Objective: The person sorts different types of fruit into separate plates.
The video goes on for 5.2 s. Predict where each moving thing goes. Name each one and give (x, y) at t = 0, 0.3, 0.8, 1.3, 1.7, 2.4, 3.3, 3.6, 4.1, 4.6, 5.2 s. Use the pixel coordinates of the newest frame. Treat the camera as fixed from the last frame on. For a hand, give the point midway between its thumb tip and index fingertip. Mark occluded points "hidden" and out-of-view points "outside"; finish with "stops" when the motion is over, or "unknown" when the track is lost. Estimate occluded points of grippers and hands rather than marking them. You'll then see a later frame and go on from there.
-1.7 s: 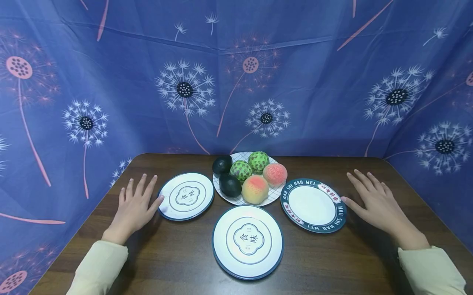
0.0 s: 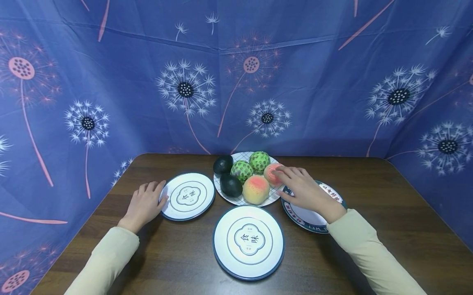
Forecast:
yellow peach with red blush: (256, 189) (256, 189) (256, 189) (254, 190) (254, 190) (254, 190) (253, 183) (248, 181) (236, 179) (222, 182) (206, 191)
right hand: (280, 185) (271, 186) (259, 190) (255, 192) (255, 193) (255, 194) (254, 188) (249, 184) (238, 181) (223, 186) (208, 192)

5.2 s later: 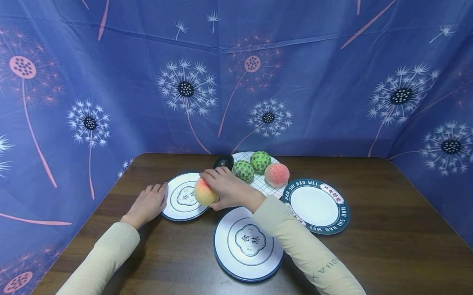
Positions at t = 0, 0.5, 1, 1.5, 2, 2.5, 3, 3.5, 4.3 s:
yellow peach with red blush: (206, 191) (195, 194) (189, 198) (185, 200) stops
right hand: (208, 192) (197, 195) (190, 198) (185, 200) (184, 201) (184, 202) (191, 196) (204, 188) (237, 170)

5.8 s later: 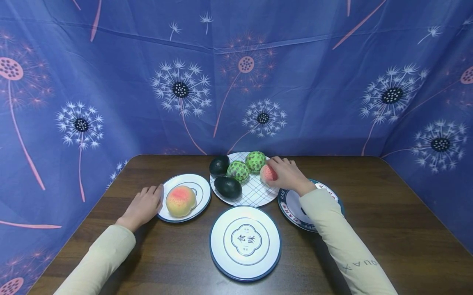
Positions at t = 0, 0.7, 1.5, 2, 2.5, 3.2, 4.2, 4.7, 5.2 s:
pink peach: (271, 175) (271, 175) (271, 174) (269, 170) (263, 168) (242, 168) (209, 171) (201, 175) (198, 180)
right hand: (271, 173) (273, 173) (274, 174) (271, 171) (264, 168) (242, 169) (209, 172) (201, 177) (197, 182)

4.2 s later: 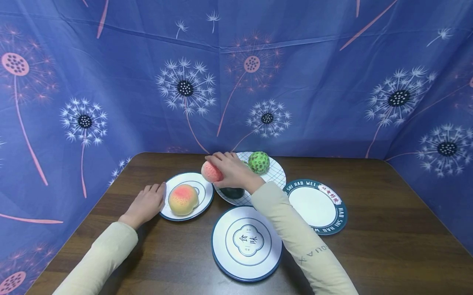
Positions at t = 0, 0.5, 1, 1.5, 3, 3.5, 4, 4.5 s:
pink peach: (213, 170) (205, 175) (202, 180) (201, 180) (195, 182) stops
right hand: (212, 172) (204, 177) (201, 182) (199, 182) (198, 181) (199, 180) (210, 174) (228, 168)

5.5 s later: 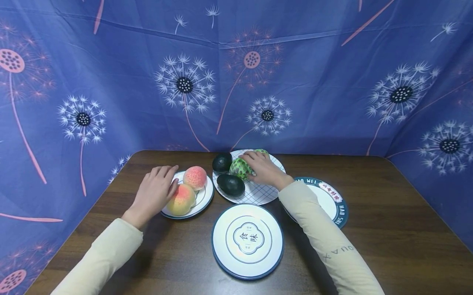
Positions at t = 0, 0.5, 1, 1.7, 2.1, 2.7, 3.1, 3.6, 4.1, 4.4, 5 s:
green spotted custard apple: (240, 169) (241, 170) (240, 170) (240, 169) (241, 169) (244, 166) (248, 166) (251, 174) (255, 179) (254, 186) (249, 204)
left hand: (180, 175) (203, 185) (221, 199) (230, 213) (232, 217) stops
right hand: (248, 167) (246, 170) (244, 170) (243, 171) (243, 170) (247, 167) (251, 168) (256, 174) (259, 181) (259, 188) (253, 207)

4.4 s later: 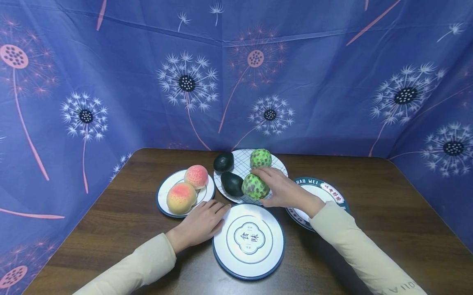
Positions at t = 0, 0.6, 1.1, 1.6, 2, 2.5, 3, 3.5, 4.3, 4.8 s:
green spotted custard apple: (255, 185) (250, 204) (246, 214) (243, 220) (241, 220) stops
right hand: (260, 187) (254, 207) (250, 217) (247, 222) (246, 224) (244, 225) (246, 223) (255, 212) (266, 184) (267, 170)

